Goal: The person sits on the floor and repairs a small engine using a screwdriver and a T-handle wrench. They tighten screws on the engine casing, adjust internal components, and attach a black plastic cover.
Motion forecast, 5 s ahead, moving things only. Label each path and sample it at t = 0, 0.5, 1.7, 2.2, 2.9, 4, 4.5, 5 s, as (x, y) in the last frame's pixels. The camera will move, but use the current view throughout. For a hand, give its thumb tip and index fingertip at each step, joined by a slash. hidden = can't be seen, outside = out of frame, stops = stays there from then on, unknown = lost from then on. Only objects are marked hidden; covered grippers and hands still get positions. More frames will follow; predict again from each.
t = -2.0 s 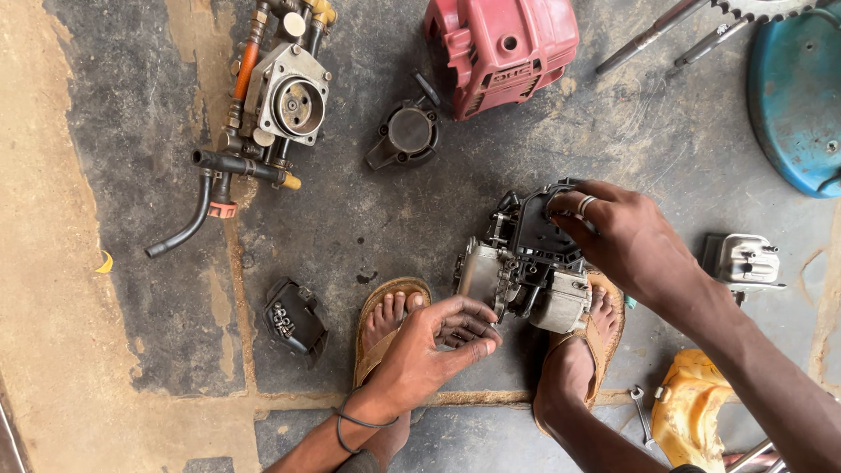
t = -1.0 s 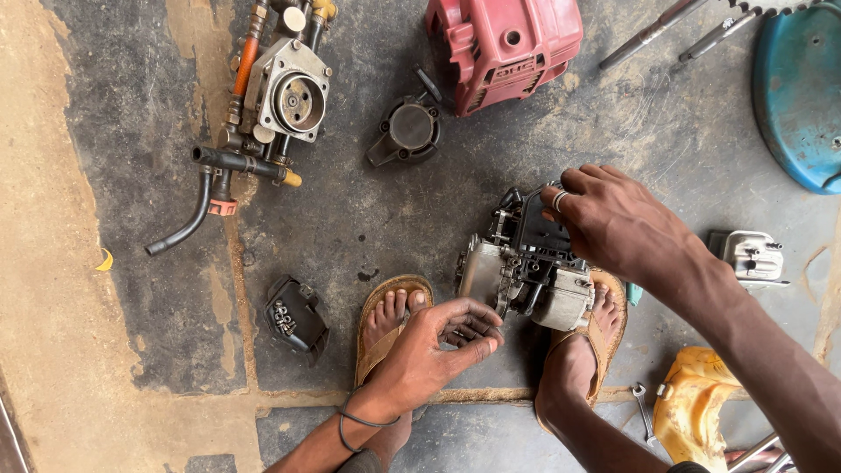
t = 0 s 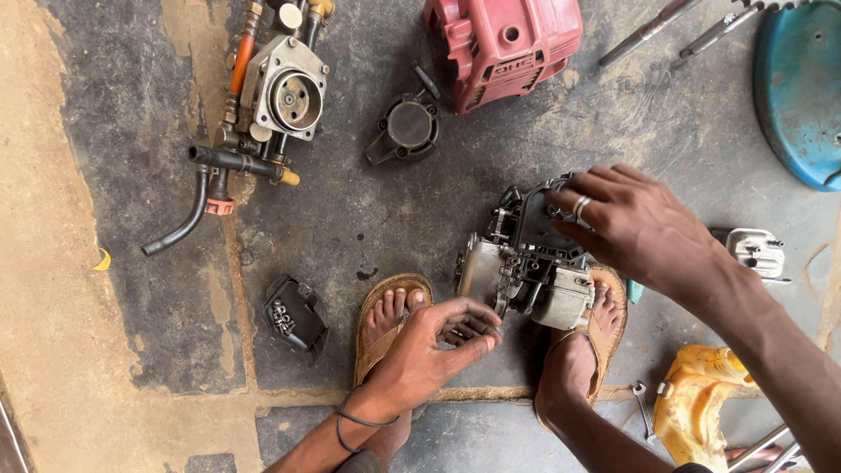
steel T-handle socket wrench: hidden hidden hidden hidden hidden hidden (673, 468) (689, 459)
left hand: (496, 343)/(499, 326) (496, 341)/(499, 326) (495, 338)/(498, 326) (482, 356)/(470, 324) (483, 356)/(475, 322) (430, 334)/(436, 307) (423, 310)/(428, 278) (415, 382)/(419, 327)
right hand: (555, 230)/(548, 202) (545, 206)/(559, 202) (584, 212)/(556, 200) (558, 203)/(589, 207) (542, 209)/(570, 206) (814, 388)/(823, 400) (724, 470)/(726, 460) (648, 468)/(672, 444)

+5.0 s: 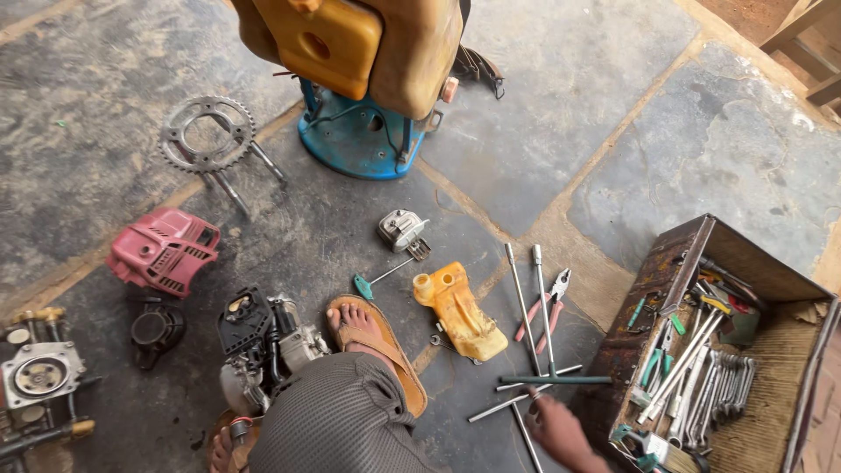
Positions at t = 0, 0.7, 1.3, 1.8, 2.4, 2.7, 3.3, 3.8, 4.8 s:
steel T-handle socket wrench: (541, 384) (422, 336) (143, 226) (133, 202) (134, 208) (105, 200) (121, 191) (153, 197) (100, 195)
left hand: outside/(200, 467) outside (177, 267)/(192, 257) (174, 255)/(174, 239) (177, 253)/(187, 258) (175, 245)/(190, 249) (186, 243)/(195, 237) (192, 243)/(195, 225) (171, 240)/(178, 240)
right hand: (527, 418)/(527, 385) (574, 303)/(588, 277) (104, 261)/(75, 246) (115, 225)/(58, 220) (106, 247)/(64, 228) (77, 221)/(66, 196) (100, 179)/(41, 195) (138, 191)/(165, 159) (82, 171)/(46, 193)

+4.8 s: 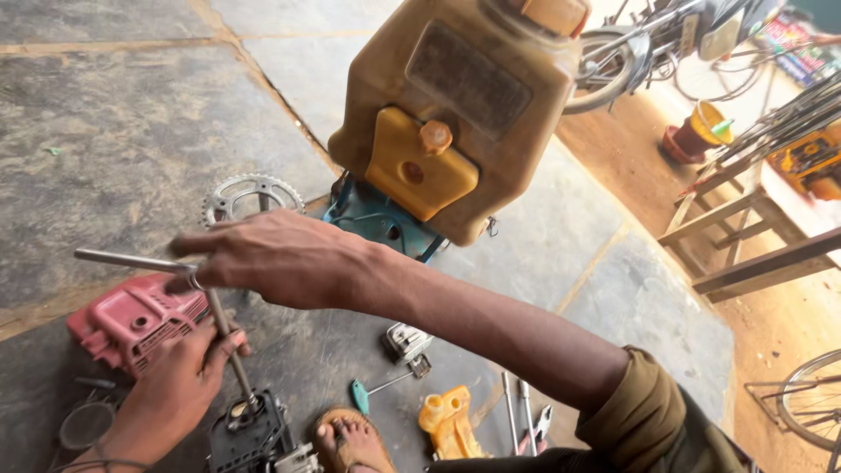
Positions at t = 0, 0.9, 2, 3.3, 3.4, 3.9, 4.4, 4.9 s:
steel T-handle socket wrench: (204, 282) (226, 276) (255, 302) (249, 310) (246, 317) (232, 291) (221, 270) (240, 268)
left hand: (241, 337)/(239, 335) (254, 330)/(250, 333) (262, 333)/(252, 336) (262, 348)/(270, 348) (265, 346)/(269, 345) (268, 351)/(275, 349) (257, 349)/(267, 331) (256, 350)/(268, 343)
right hand: (223, 264)/(171, 279) (185, 255)/(184, 238) (217, 322)/(191, 292) (199, 303)/(243, 314) (208, 293)/(245, 311) (187, 336)/(202, 299) (196, 289)/(240, 282) (267, 262)/(194, 292)

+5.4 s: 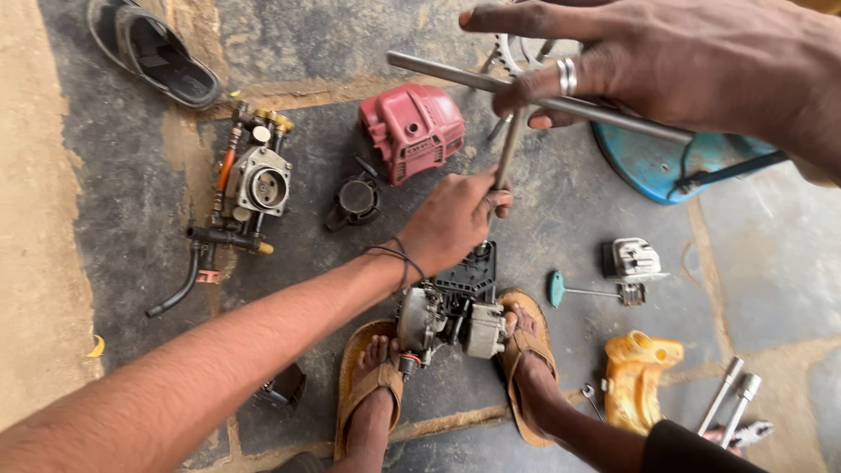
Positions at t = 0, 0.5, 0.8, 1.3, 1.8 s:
steel T-handle socket wrench: (523, 99) (547, 118) (559, 113) (558, 120) (562, 135)
left hand: (502, 197)/(509, 198) (502, 204)/(523, 183) (502, 203)/(516, 191) stops
right hand: (573, 91)/(519, 104) (550, 148)/(533, 119) (539, 144)/(533, 112) (533, 122)/(535, 95) (543, 152)/(564, 131)

